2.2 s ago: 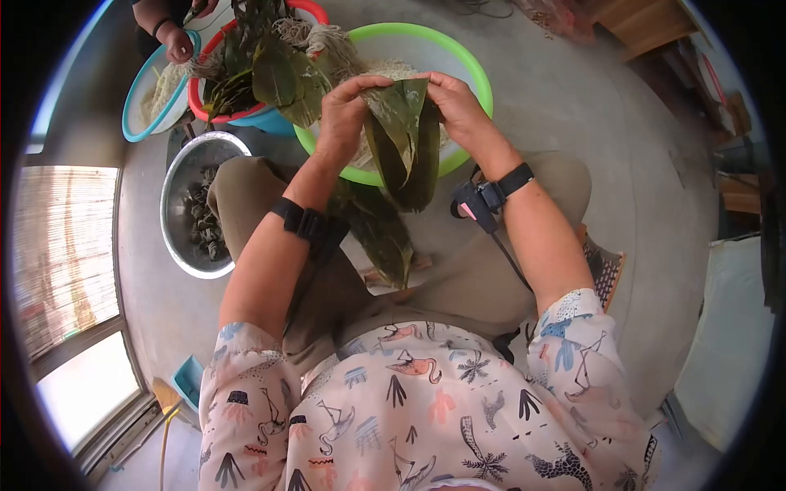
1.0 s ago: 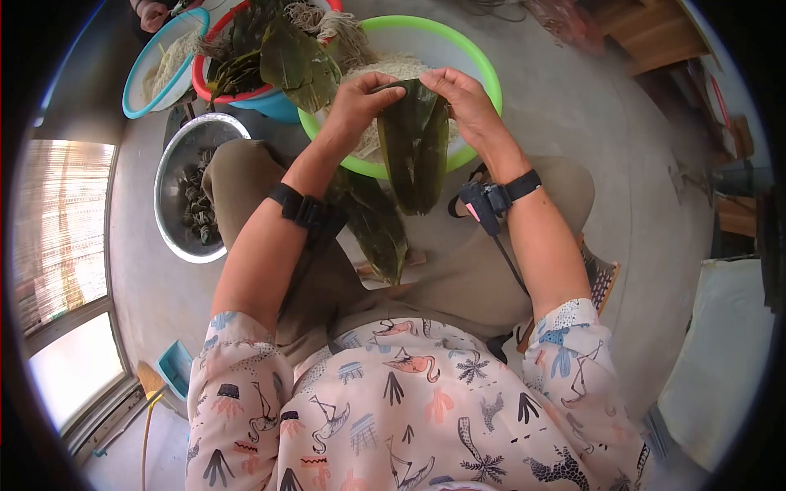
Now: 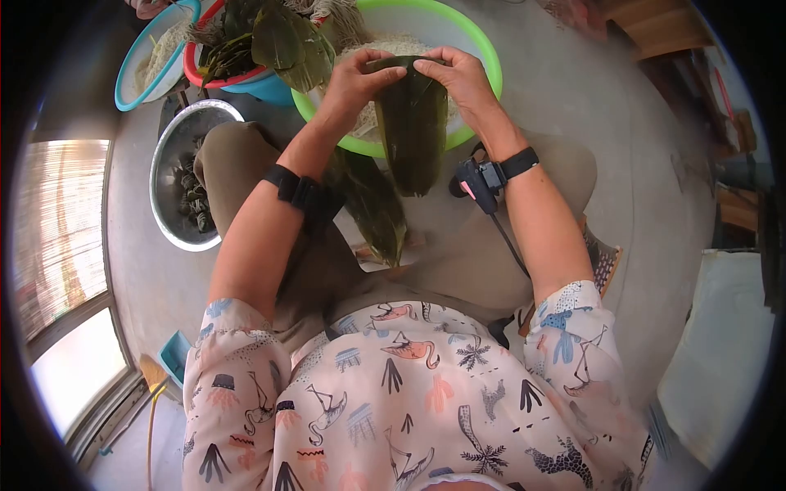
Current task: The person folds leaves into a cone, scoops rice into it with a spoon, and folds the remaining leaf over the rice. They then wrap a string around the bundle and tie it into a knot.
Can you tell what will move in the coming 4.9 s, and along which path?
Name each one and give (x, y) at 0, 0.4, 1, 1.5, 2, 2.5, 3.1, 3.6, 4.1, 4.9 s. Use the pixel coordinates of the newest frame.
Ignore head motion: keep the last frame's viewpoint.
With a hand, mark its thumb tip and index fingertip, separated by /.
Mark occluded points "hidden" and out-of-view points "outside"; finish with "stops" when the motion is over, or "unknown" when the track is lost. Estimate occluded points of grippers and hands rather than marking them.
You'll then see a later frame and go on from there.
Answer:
green bamboo leaf wrapper: (411, 120) (408, 122) (407, 119) (409, 119) (408, 118) (408, 121) (400, 111) (396, 116) (408, 118) (378, 128)
left hand: (401, 71)/(395, 63) (404, 77)/(401, 66) (403, 75)/(401, 66) (404, 76)/(394, 64) (395, 70)/(385, 62) (397, 72)/(383, 63) (404, 80)/(411, 61) (407, 84)/(400, 60) (370, 56)/(398, 64) (349, 75)/(372, 78)
right hand: (418, 64)/(417, 62) (419, 68)/(420, 68) (416, 65)/(420, 63) (414, 65)/(430, 57) (407, 68)/(416, 52) (398, 70)/(406, 60) (424, 61)/(417, 54) (412, 72)/(413, 61) (417, 71)/(413, 60) (408, 88)/(410, 67)

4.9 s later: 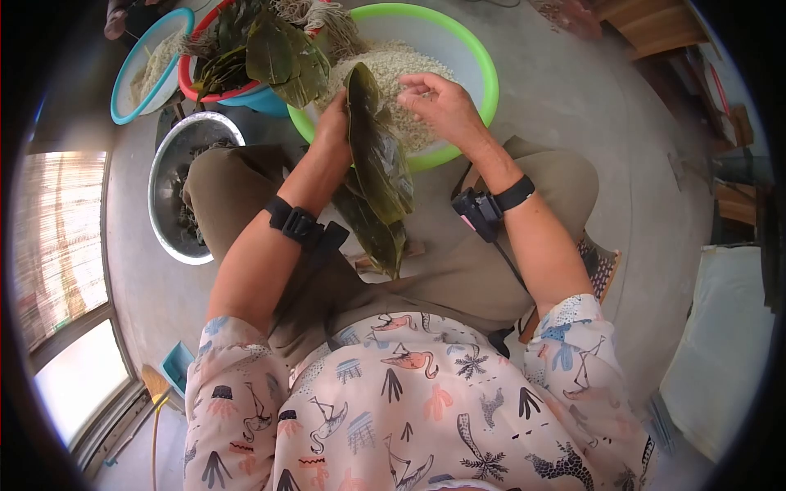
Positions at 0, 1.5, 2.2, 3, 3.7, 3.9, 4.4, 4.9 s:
green bamboo leaf wrapper: (376, 142) (368, 239) (371, 211) (379, 150) (398, 155) (397, 150) (391, 154) (381, 156)
white spoon: hidden hidden (427, 86) (434, 97) (398, 85) (388, 93) (438, 75) (430, 90)
left hand: (345, 89)/(368, 91) (367, 158)/(398, 180) (353, 141)/(384, 151) (361, 88)/(385, 95) (358, 96)/(387, 92) (353, 99)/(382, 93) (362, 93)/(386, 94) (350, 98)/(374, 94)
right hand: (405, 103)/(407, 80) (362, 154)/(362, 149) (442, 73)/(449, 76) (445, 86)/(439, 90) (420, 77)/(413, 77) (401, 90)/(397, 81) (454, 70)/(450, 70) (447, 83)/(437, 85)

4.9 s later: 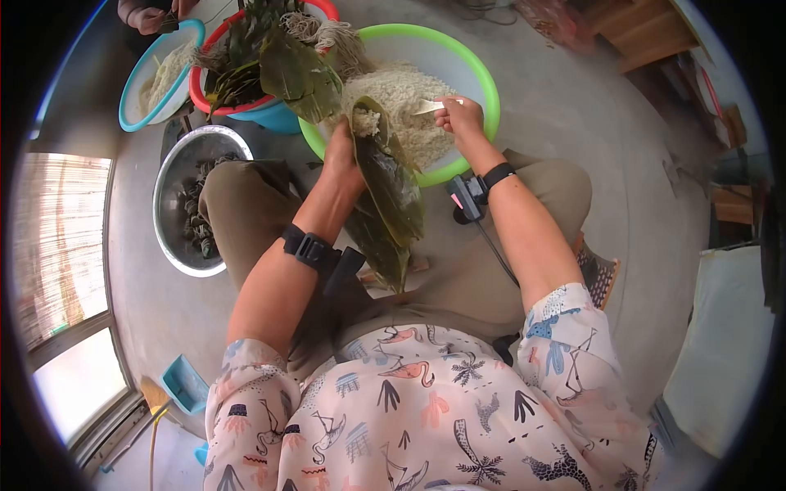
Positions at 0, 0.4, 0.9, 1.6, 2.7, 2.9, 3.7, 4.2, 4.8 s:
green bamboo leaf wrapper: (386, 168) (394, 164) (398, 161) (388, 167) (396, 160) (395, 160) (391, 153) (393, 155) (384, 144)
white spoon: (431, 107) (417, 91) (407, 106) (445, 113) (390, 97) (400, 104) (406, 95) (402, 88) (425, 73)
left hand: (357, 114)/(380, 110) (351, 113)/(379, 107) (353, 109)/(384, 101) (361, 113)/(384, 107) (349, 110)/(380, 101) (349, 108)/(382, 102) (352, 98)/(377, 92) (353, 98)/(379, 93) (341, 90)/(377, 83)
right hand: (446, 101)/(437, 102) (444, 86)/(433, 87) (431, 99)/(420, 101) (461, 100)/(458, 101) (412, 91)/(405, 84) (424, 95)/(412, 99) (427, 94)/(423, 89) (427, 84)/(422, 83) (458, 69)/(445, 67)

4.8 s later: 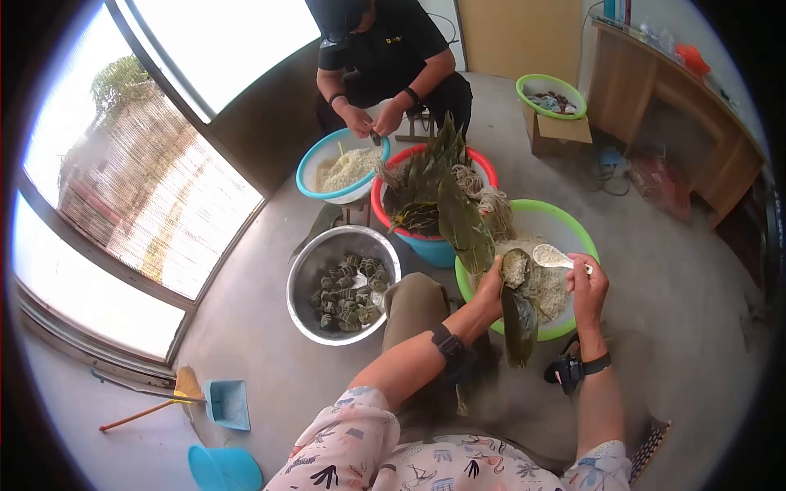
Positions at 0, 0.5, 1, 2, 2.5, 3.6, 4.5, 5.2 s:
white spoon: (558, 259) (557, 271) (554, 273) (555, 278) (557, 268) (556, 267) (541, 277) (544, 270)
left hand: (500, 255)/(524, 256) (509, 257)/(530, 262) (509, 266)/(531, 272) (502, 261)/(525, 268) (497, 264)/(522, 267) (513, 258)/(529, 257) (504, 258)/(532, 260) (509, 259)/(536, 260)
right hand: (578, 259)/(570, 256) (573, 267)/(566, 266) (567, 268)/(563, 268) (566, 273)/(564, 278) (575, 268)/(566, 266) (575, 268)/(565, 266) (558, 274)/(550, 274) (565, 269)/(556, 266)

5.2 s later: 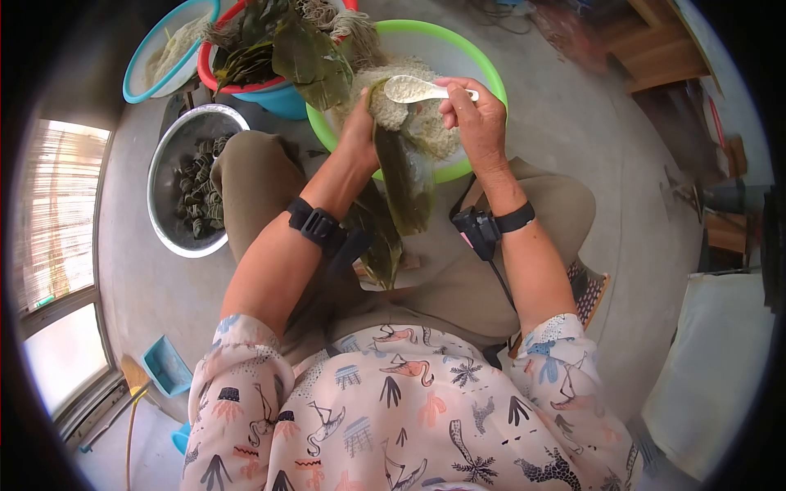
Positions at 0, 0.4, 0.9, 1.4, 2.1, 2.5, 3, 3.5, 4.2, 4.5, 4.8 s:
green bamboo leaf wrapper: (402, 156) (385, 154) (383, 156) (387, 155) (398, 152) (398, 128) (413, 85) (410, 76) (387, 70) stops
left hand: (368, 83)/(409, 80) (378, 86)/(405, 85) (384, 90)/(419, 90) (361, 85)/(393, 86) (357, 83)/(392, 82) (368, 80)/(403, 84) (400, 88)/(416, 81) (399, 82)/(413, 77) (379, 77)/(390, 79) (387, 83)/(393, 81) (362, 71)/(394, 72)
right hand: (457, 86)/(442, 84) (428, 118)/(426, 115) (452, 105)/(437, 94) (434, 124)/(427, 95) (421, 136)/(398, 125) (413, 137)/(411, 126) (414, 99)/(430, 96) (409, 90)/(433, 79) (395, 88)/(401, 72) stops

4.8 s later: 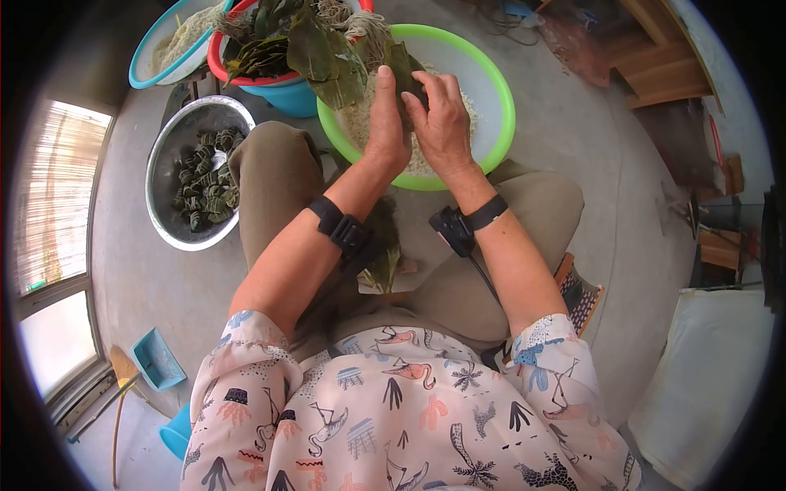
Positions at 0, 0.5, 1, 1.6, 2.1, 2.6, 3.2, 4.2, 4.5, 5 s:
green bamboo leaf wrapper: (402, 76) (392, 71) (389, 69) (391, 64) (391, 66) (391, 72) (404, 82) (423, 81) (429, 84) (432, 89)
left hand: (379, 73)/(410, 77) (383, 73)/(400, 75) (377, 70)/(392, 73) (373, 65)/(395, 68) (375, 67)/(398, 73) (375, 74)/(396, 79) (385, 77)/(404, 83) (409, 85)/(418, 91) (407, 86)/(414, 93) (412, 87)/(415, 97)
right hand: (408, 98)/(420, 77) (402, 108)/(419, 74) (398, 108)/(412, 86) (401, 106)/(414, 78) (405, 108)/(415, 82) (405, 113)/(413, 88) (423, 108)/(429, 89) (430, 95)/(426, 90) (434, 95)/(428, 97) (432, 99)/(430, 102)

